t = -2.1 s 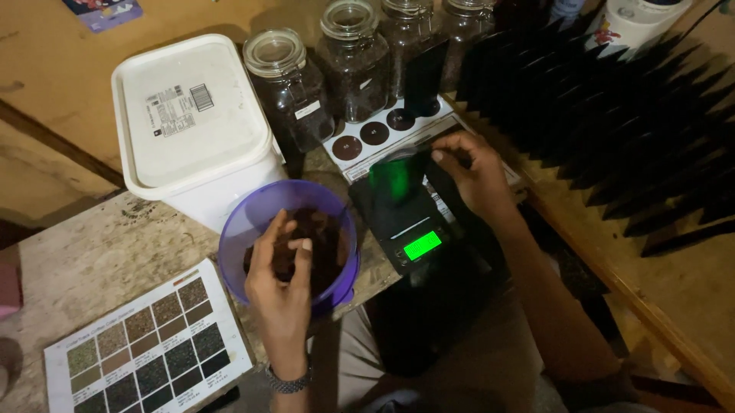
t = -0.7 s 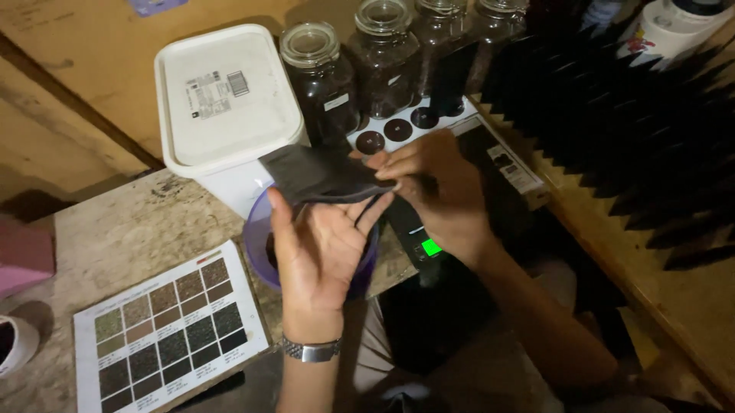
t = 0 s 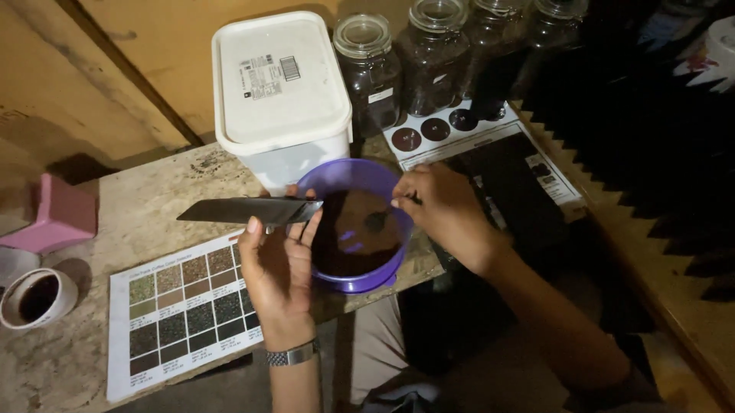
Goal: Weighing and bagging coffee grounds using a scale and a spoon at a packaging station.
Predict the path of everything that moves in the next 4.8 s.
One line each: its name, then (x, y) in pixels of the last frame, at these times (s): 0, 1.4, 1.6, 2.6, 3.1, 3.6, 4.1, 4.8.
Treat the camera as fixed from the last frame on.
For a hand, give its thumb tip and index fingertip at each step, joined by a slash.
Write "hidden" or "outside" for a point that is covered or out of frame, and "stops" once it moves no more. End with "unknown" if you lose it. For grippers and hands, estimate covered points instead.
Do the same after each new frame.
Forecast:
black coffee pouch: (255, 211) (256, 211) (255, 212) (275, 207) (279, 206) (306, 201) (286, 210) (364, 203)
metal spoon: (388, 213) (367, 216) (359, 224) (400, 200) (400, 196) (376, 193) (398, 184) hidden
left hand: (255, 223)/(268, 192) (270, 214)/(264, 200) (269, 217)/(260, 202) (304, 201)/(276, 191) (311, 201)/(279, 192) (331, 199)/(314, 193) (288, 209)/(286, 194) (322, 196)/(368, 187)
right hand: (397, 203)/(400, 201) (376, 211)/(382, 213) (369, 215)/(371, 221) (432, 189)/(434, 184) (438, 186)/(438, 179) (386, 195)/(386, 183) (420, 183)/(422, 172) (401, 200)/(402, 193)

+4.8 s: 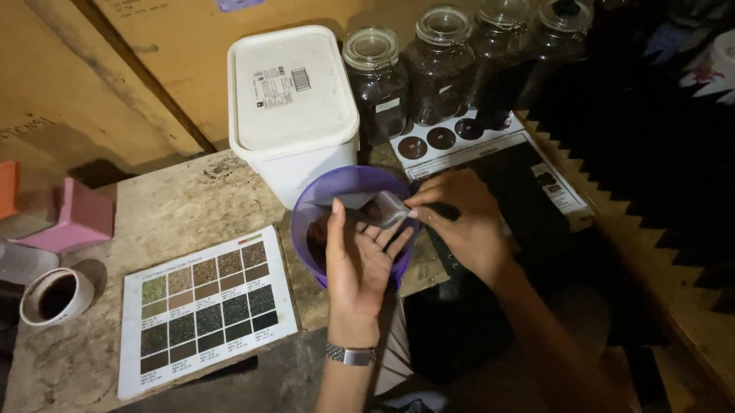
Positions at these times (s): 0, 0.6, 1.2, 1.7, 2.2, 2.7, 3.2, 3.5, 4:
black coffee pouch: (370, 210) (378, 200) (392, 176) (472, 163) (470, 183) (475, 178) (463, 178) stops
left hand: (330, 203)/(374, 195) (323, 221)/(315, 211) (353, 222)/(284, 188) (361, 217)/(311, 185) (365, 220)/(311, 185) (365, 219)/(313, 184) (367, 220)/(316, 183) (369, 220)/(320, 184) (368, 214)/(323, 180)
right hand: (405, 207)/(406, 200) (421, 177)/(424, 175) (457, 149)/(454, 142) (524, 144)/(522, 133) (510, 157)/(511, 150) (520, 157)/(521, 150) (524, 201)/(542, 189) (525, 199)/(547, 188) (528, 192)/(552, 189)

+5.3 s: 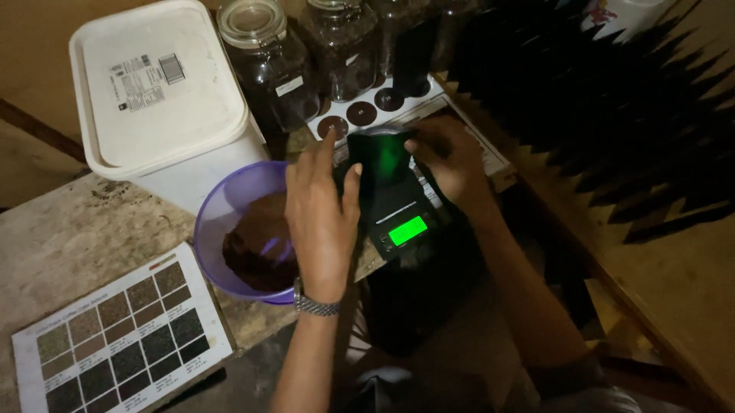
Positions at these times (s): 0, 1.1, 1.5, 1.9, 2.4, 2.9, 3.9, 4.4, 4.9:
black coffee pouch: (381, 158) (399, 167) (393, 166) (407, 190) (412, 189) (415, 197) (423, 203) (415, 179) (394, 115)
left hand: (358, 169)/(334, 133) (370, 152)/(351, 151) (400, 178)/(384, 169) (388, 185)/(388, 179) (399, 194)/(392, 181) (397, 191)/(393, 191) (405, 196)/(405, 200) (386, 171)/(389, 177) (364, 91)/(357, 104)
right hand: (404, 139)/(412, 124) (433, 146)/(439, 142) (400, 192)/(402, 196) (425, 176)/(447, 146) (429, 180)/(436, 165) (416, 190)/(429, 181) (445, 189)/(434, 185) (442, 170)/(445, 174) (427, 82)/(427, 87)

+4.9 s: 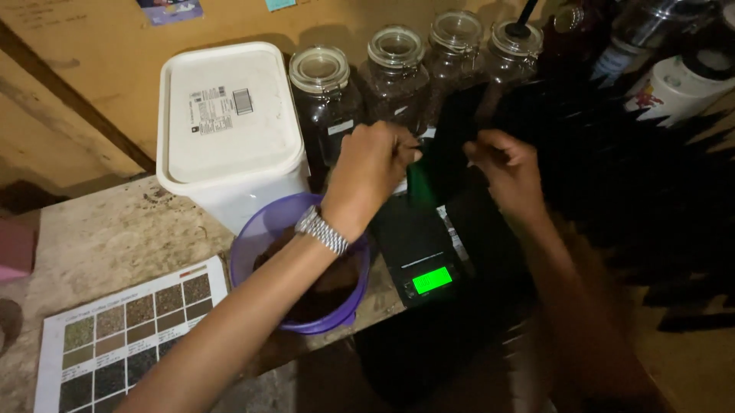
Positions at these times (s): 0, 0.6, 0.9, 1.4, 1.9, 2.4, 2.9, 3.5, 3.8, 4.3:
black coffee pouch: (438, 170) (419, 136) (419, 129) (411, 130) stops
black coffee pouch: hidden hidden hidden hidden (473, 214) (473, 214) (471, 212) (401, 210) (307, 234) (276, 257)
left hand: (415, 146)/(406, 157) (398, 125)/(397, 126) (393, 127)/(386, 123) (392, 127)/(387, 121) (380, 134)/(367, 146) (279, 227)/(269, 205) (250, 258)/(245, 240) (310, 259)/(308, 241) (271, 245)/(280, 247) (267, 233)/(274, 229)
right hand: (472, 142)/(470, 147) (426, 149)/(442, 120) (406, 161)/(430, 129) (408, 163)/(425, 131) (473, 203)/(500, 178) (464, 242)/(493, 221) (474, 239)/(493, 224) (402, 259)/(453, 200) (328, 302)/(370, 208) (333, 229)/(329, 219)

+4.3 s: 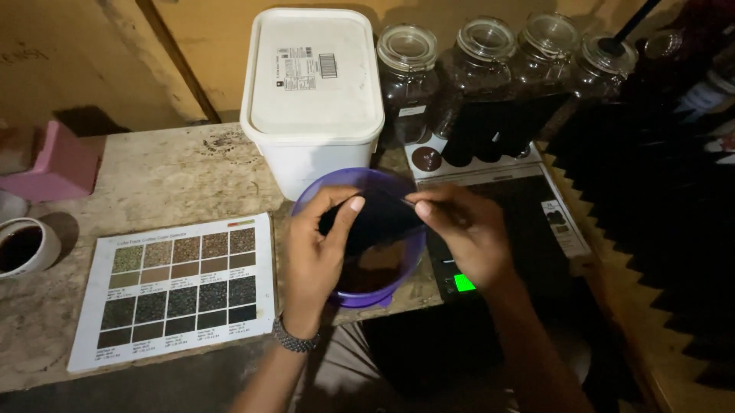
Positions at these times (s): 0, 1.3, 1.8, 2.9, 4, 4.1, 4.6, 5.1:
black coffee pouch: (377, 223) (372, 232) (352, 202) (379, 224) (418, 199) (418, 198) (410, 200) (398, 212)
left hand: (359, 199)/(365, 197) (384, 210)/(374, 200) (390, 232)/(382, 251) (361, 207)/(363, 224) (351, 221)/(352, 202) (354, 222)/(354, 202) (353, 224)/(350, 205) (344, 235)/(330, 234)
right hand: (418, 208)/(414, 199) (414, 239)/(413, 233) (402, 235)/(404, 230) (408, 226)/(396, 229) (471, 177)/(468, 181) (469, 179)/(465, 180) (469, 182)/(459, 183) (457, 187)/(457, 188)

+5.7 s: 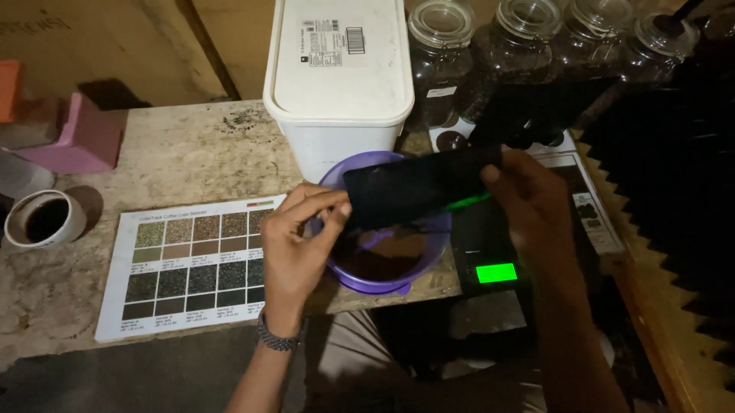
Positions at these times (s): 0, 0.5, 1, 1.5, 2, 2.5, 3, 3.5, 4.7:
black coffee pouch: (421, 187) (407, 188) (367, 180) (303, 162) (284, 160) (278, 163) (274, 163) (273, 173) (317, 180)
metal spoon: (416, 231) (416, 231) (416, 231) (416, 231) (408, 219) (408, 202) (384, 202) (376, 200) (414, 197)
left hand: (355, 208)/(352, 197) (340, 204)/(338, 201) (333, 219)/(298, 167) (366, 191)/(274, 150) (332, 185)/(262, 161) (325, 190)/(261, 162) (325, 190)/(260, 157) (313, 193)/(265, 174) (357, 175)/(284, 177)
right hand: (486, 168)/(477, 166) (472, 184)/(473, 174) (419, 247)/(417, 233) (447, 217)/(450, 195) (427, 229)/(423, 220) (422, 216)/(435, 213) (404, 207)/(407, 207) (409, 212)/(403, 208) (450, 203)/(449, 193)

